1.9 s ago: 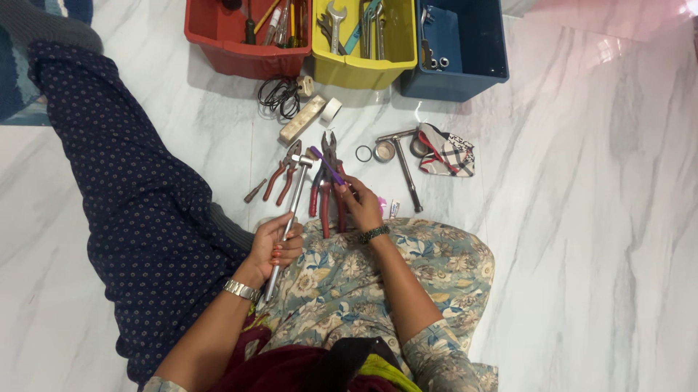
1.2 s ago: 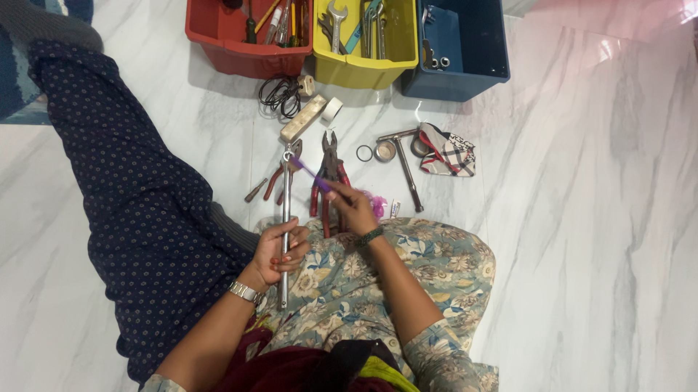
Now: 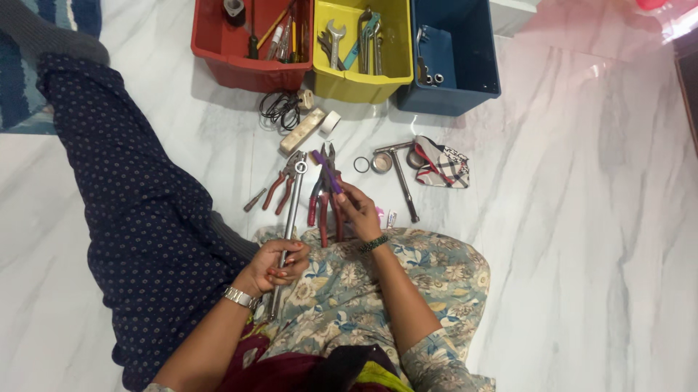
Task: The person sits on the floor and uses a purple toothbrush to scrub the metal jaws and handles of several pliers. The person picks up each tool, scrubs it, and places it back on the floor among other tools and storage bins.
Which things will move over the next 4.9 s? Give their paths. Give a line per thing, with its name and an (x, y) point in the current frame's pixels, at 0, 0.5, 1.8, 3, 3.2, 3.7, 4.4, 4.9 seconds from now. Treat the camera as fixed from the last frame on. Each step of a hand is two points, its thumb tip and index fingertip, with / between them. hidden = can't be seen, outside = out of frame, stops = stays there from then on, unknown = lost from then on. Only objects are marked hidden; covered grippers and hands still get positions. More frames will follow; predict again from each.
purple toothbrush: (332, 177) (302, 204) (329, 181) (333, 194) (332, 201) (327, 206) hidden hidden
long chrome socket wrench: (288, 235) (278, 230) (287, 236) (300, 183) (327, 165) (419, 95) (449, 63) (449, 91)
left hand: (299, 244)/(286, 259) (289, 238)/(276, 252) (292, 224)/(295, 247) (308, 191)/(305, 169) (340, 165)/(336, 143) (427, 98)/(425, 85) (452, 68)/(452, 60) (455, 71)/(457, 67)
right hand: (341, 197)/(338, 183) (318, 215)/(312, 201) (340, 197)/(342, 188) (342, 205)/(340, 197) (337, 207)/(338, 202) (333, 211)/(332, 207) (319, 243)/(320, 245) (312, 253)/(311, 254)

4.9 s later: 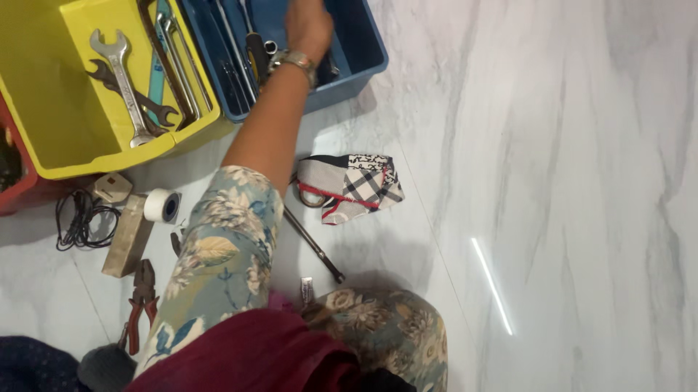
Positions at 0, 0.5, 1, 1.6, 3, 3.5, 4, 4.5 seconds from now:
purple toothbrush: hidden hidden (182, 332) (204, 315) (170, 340) (177, 325) (171, 333) (169, 344)
long chrome socket wrench: (325, 44) (334, 31) (287, 7) stops
small metal screwdriver bit: (109, 364) (109, 364) (109, 364) (109, 364) (131, 337) (142, 338) (139, 348) (146, 342)
left hand: (317, 10)/(318, 0) outside/(330, 2) (112, 289)/(113, 273) (179, 369)/(181, 356) (125, 352)/(138, 333) (139, 359)/(147, 334) (129, 353)/(145, 337) (137, 351)/(148, 336)
right hand: (218, 377)/(223, 369) (218, 366)/(221, 358) (201, 336)/(203, 324) (206, 329)/(228, 312) (184, 354)/(209, 343) (186, 343)/(199, 325) (186, 349)/(206, 337) (179, 360)/(201, 340)

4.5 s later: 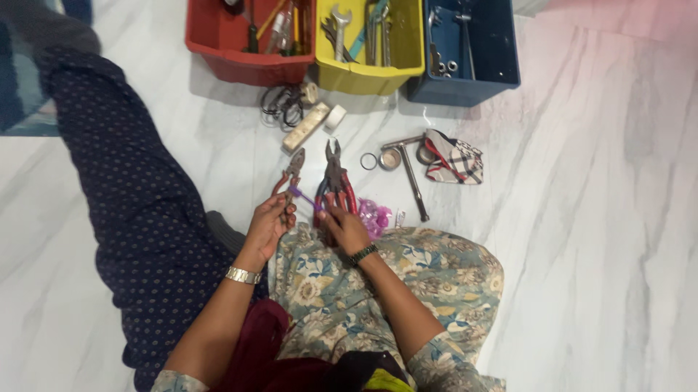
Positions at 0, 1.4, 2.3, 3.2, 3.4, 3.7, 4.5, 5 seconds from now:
purple toothbrush: (312, 204) (328, 192) (332, 194) (319, 207) (312, 212) (324, 196) stops
small metal screwdriver bit: (289, 199) (296, 195) (307, 210) (295, 208) (296, 211) (302, 205) (295, 200) (296, 201)
left hand: (285, 201)/(291, 197) (287, 201)/(297, 195) (295, 199)/(302, 214) (301, 212)/(305, 212) (300, 210)/(304, 199) (304, 216)/(312, 209) (297, 203)/(302, 191) (291, 196)/(305, 204)
right hand: (321, 213)/(326, 215) (333, 201)/(341, 207) (326, 214)/(323, 212) (320, 217)/(325, 222) (325, 214)/(330, 222) (337, 202)/(341, 213) (335, 203)/(335, 219) (337, 204)/(338, 226)

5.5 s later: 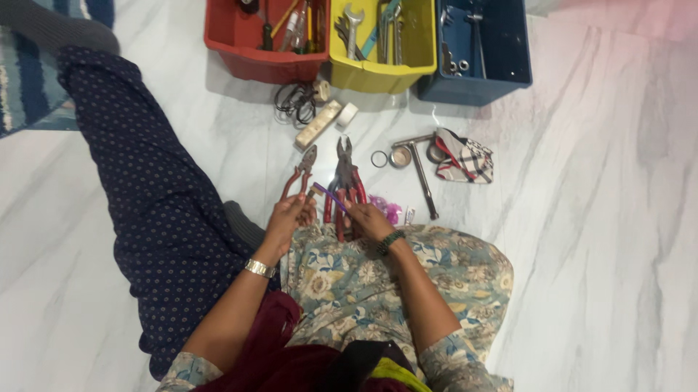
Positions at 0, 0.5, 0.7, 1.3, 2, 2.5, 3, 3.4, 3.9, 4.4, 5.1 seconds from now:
purple toothbrush: (335, 199) (332, 203) (330, 203) (341, 188) (333, 198) (325, 202) (323, 210) (322, 212) (324, 209) (336, 208) (324, 222)
small metal screwdriver bit: (306, 199) (303, 201) (304, 201) (302, 194) (302, 201) (298, 201) (296, 203) (295, 204) (295, 203) (300, 203) (301, 215)
left hand: (304, 195)/(314, 203) (307, 202)/(310, 198) (308, 202)/(308, 197) (302, 192)/(307, 193) (299, 191)/(312, 199) (294, 189)/(311, 187) (295, 190)/(312, 188) (295, 190)/(311, 187) (295, 189)/(313, 190) (300, 191)/(315, 196) (302, 202)/(311, 205)
right hand: (347, 203)/(349, 226) (343, 209)/(347, 232) (340, 209)/(343, 232) (353, 193)/(349, 215) (345, 203)/(342, 224) (337, 207)/(336, 216) (332, 214)/(334, 226) (329, 216)/(336, 230) (335, 214)/(340, 227) (344, 211)/(352, 211) (331, 221)/(336, 222)

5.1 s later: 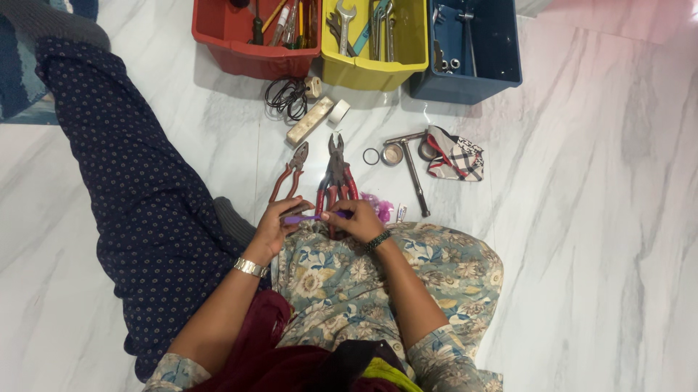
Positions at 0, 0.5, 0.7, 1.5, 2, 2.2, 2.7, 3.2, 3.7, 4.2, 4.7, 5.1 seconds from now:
purple toothbrush: (316, 218) (325, 207) (327, 206) (318, 212) (325, 201) (321, 205) (312, 213) (328, 201) (327, 191) (322, 198) (319, 208) (323, 202)
small metal screwdriver bit: (293, 211) (287, 209) (285, 208) (289, 209) (287, 208) (289, 208) (294, 209) (291, 203) (299, 195) stops
left hand: (295, 198)/(304, 201) (282, 187)/(300, 201) (280, 187)/(299, 200) (282, 186)/(303, 199) (279, 189)/(297, 199) (279, 188)/(301, 202) (280, 184)/(307, 205) (291, 192)/(301, 197) (301, 208)/(301, 181) stops
right hand: (324, 217)/(329, 219) (333, 209)/(338, 213) (334, 208)/(340, 212) (327, 213)/(334, 216) (335, 204)/(341, 214) (332, 208)/(339, 217) (322, 215)/(327, 222) (339, 204)/(347, 210) (339, 196)/(343, 205) (334, 204)/(340, 211) (330, 212)/(334, 216) (334, 204)/(341, 208)

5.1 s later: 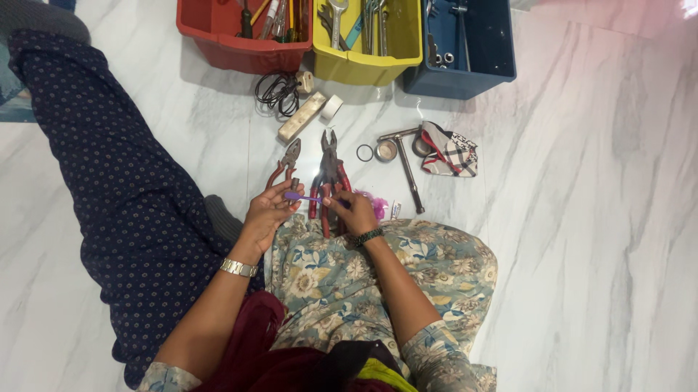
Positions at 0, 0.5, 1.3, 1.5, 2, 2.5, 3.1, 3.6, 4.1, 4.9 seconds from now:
small metal screwdriver bit: (293, 191) (295, 193) (294, 198) (281, 196) (286, 194) (290, 197) (308, 211) (304, 208) (290, 191) (291, 193)
left hand: (294, 209)/(294, 183) (296, 205)/(298, 183) (290, 197)/(295, 201) (276, 190)/(287, 198) (280, 192)/(295, 198) (289, 197)/(299, 199) (302, 205)/(306, 211) (303, 205)/(305, 200) (292, 200)/(292, 190) (294, 204)/(290, 193)
right hand: (325, 202)/(333, 205) (328, 195)/(334, 195) (327, 197)/(334, 198) (323, 202)/(331, 203) (331, 196)/(336, 202) (330, 196)/(335, 202) (318, 211)/(321, 217) (312, 216)/(312, 217) (324, 201)/(326, 218) (322, 203)/(326, 210)

